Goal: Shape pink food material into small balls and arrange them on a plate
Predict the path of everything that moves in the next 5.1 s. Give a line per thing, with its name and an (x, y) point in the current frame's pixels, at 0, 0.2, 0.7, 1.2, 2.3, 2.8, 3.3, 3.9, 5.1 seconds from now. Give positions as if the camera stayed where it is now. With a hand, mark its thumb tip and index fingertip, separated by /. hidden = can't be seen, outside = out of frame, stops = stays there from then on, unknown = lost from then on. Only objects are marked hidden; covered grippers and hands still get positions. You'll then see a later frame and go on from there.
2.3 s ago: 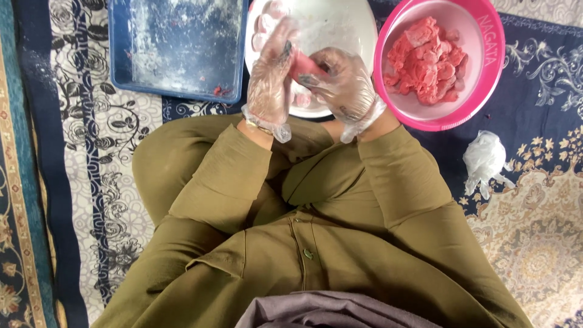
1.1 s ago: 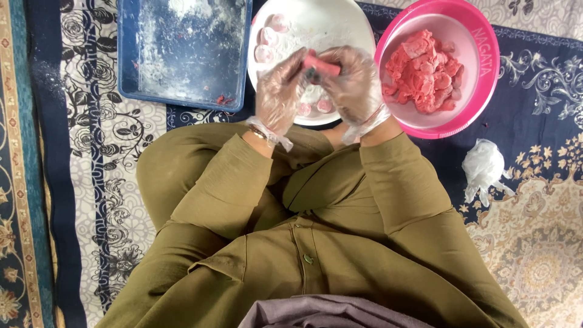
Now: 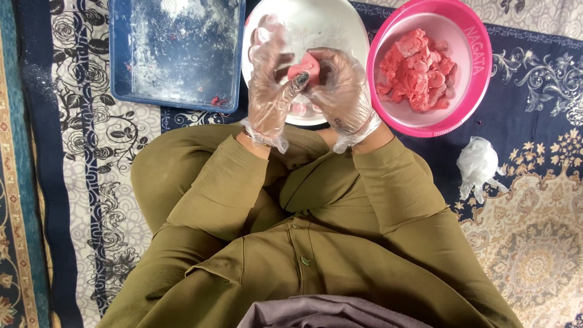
piece of pink dough: (305, 70) (310, 74) (313, 73) (308, 80) (311, 85) (311, 77) (325, 75) (324, 70) (331, 75)
left hand: (307, 71)/(297, 51) (310, 79)/(312, 51) (308, 78)/(307, 60) (295, 120)/(266, 101) (304, 87)/(302, 75) (286, 100)/(276, 107) (333, 89)/(325, 67) (318, 76)/(318, 55) (322, 81)/(321, 73)
right hand: (342, 76)/(299, 60) (307, 90)/(317, 58) (310, 82)/(318, 66) (316, 92)/(301, 73) (325, 80)/(322, 88) (366, 138)/(341, 70) (301, 78)/(296, 78) (339, 66)/(338, 58) (336, 64)/(336, 58)

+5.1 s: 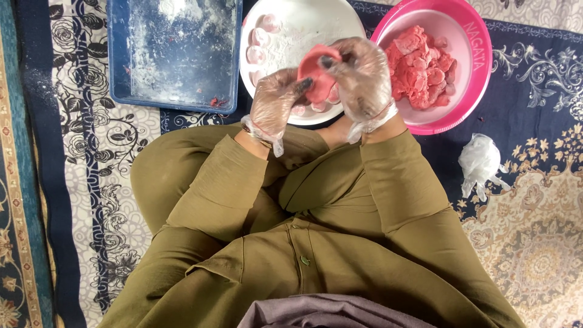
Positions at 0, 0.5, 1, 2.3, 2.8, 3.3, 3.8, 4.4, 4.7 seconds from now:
piece of pink dough: (318, 73) (320, 80) (313, 80) (290, 72) (298, 69) (296, 63) (319, 55) (304, 63) (291, 59)
left hand: (311, 80)/(310, 71) (290, 66)/(294, 64) (299, 80)/(300, 68) (293, 67)/(285, 67) (301, 67)/(303, 63) (285, 90)/(294, 69) (284, 61)/(282, 50) (300, 63)/(292, 51) (291, 80)/(276, 50)
right hand: (320, 62)/(319, 55) (323, 54)/(322, 47) (328, 57)/(327, 50) (315, 80)/(302, 51) (322, 75)/(324, 76) (324, 90)/(304, 55) (310, 52)/(318, 60) (304, 65)/(316, 53) (301, 73)/(308, 42)

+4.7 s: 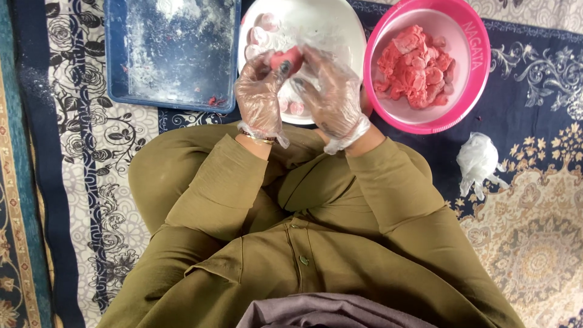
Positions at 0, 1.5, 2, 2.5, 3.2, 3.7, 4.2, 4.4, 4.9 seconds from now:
piece of pink dough: (286, 61) (310, 85) (308, 85) (302, 80) (301, 70) (292, 74) (302, 66) (313, 72) (305, 77)
left hand: (286, 82)/(271, 52) (320, 96)/(316, 83) (304, 108)/(301, 103) (283, 68)/(292, 75) (302, 73)/(303, 62) (299, 67)/(301, 62) (292, 107)/(284, 111) (312, 78)/(313, 74) (293, 68)/(293, 69)
right hand: (296, 76)/(303, 44) (337, 84)/(341, 62) (310, 68)/(312, 79) (303, 69)/(307, 61) (308, 62)/(308, 46) (290, 80)/(285, 69) (319, 65)/(314, 43) (309, 65)/(301, 59) (309, 74)/(309, 46)

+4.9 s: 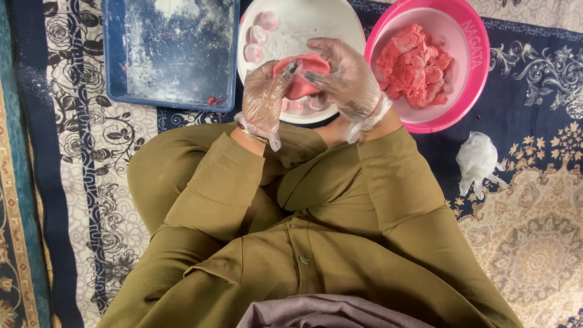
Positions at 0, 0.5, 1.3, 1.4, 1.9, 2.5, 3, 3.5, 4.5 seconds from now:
piece of pink dough: (302, 75) (308, 61) (307, 75) (307, 77) (290, 63) (293, 75) (291, 70) (306, 71) (290, 62)
left hand: (291, 66)/(291, 67) (299, 80)/(293, 70) (298, 68)/(301, 63) (300, 71)/(301, 71) (282, 68)/(288, 62) (287, 69)/(295, 52) (302, 42)/(303, 27) (290, 61)/(292, 59) (273, 65)/(281, 60)
right hand: (307, 71)/(307, 43) (329, 50)/(325, 39) (312, 62)/(314, 43) (309, 55)/(309, 53) (283, 80)/(292, 35) (300, 65)/(291, 59) (307, 78)/(301, 64) (312, 80)/(308, 60) (306, 60)/(338, 29)

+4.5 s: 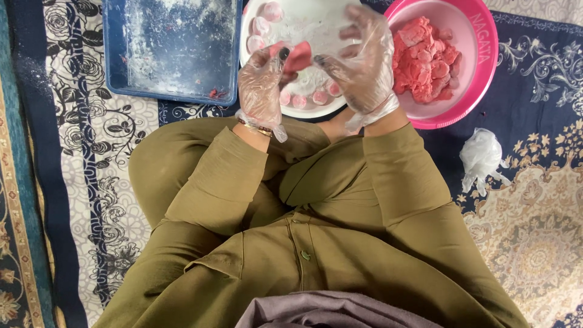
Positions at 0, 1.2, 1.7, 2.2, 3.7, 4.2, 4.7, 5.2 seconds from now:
piece of pink dough: (294, 57) (297, 71) (302, 91) (298, 68) (305, 76) (325, 46) (306, 50) (306, 58)
left hand: (276, 60)/(285, 56) (295, 62)/(297, 78) (292, 76)/(295, 73) (279, 79)/(284, 81) (284, 72)/(287, 73) (281, 47)/(293, 45) (291, 59)/(293, 50) (293, 69)/(302, 61)
right hand: (312, 55)/(344, 23) (309, 87)/(310, 52) (336, 77)/(310, 91) (309, 65)/(289, 90) (313, 68)/(304, 71) (331, 47)/(333, 41) (308, 72)/(301, 68) (311, 57)/(311, 40)

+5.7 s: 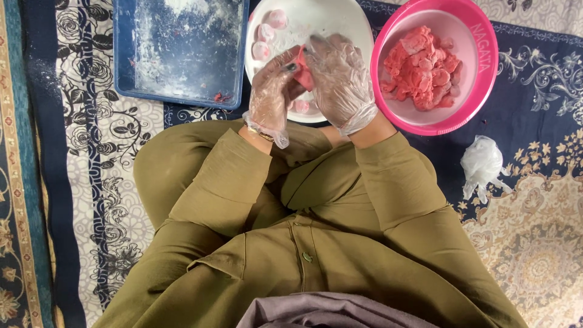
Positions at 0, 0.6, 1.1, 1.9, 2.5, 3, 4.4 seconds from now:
piece of pink dough: (303, 69) (300, 74) (313, 70) (310, 83) (316, 78) (305, 62) (316, 79)
left hand: (291, 72)/(293, 62) (310, 72)/(295, 36) (312, 78)/(304, 64) (304, 69)/(309, 67) (313, 78)/(309, 70) (305, 68)/(297, 52) (292, 53)/(304, 60)
right hand: (314, 71)/(300, 50) (306, 78)/(296, 65) (314, 62)/(314, 62) (311, 85)/(306, 63) (318, 63)/(314, 51) (324, 75)/(314, 65) (328, 65)/(329, 59)

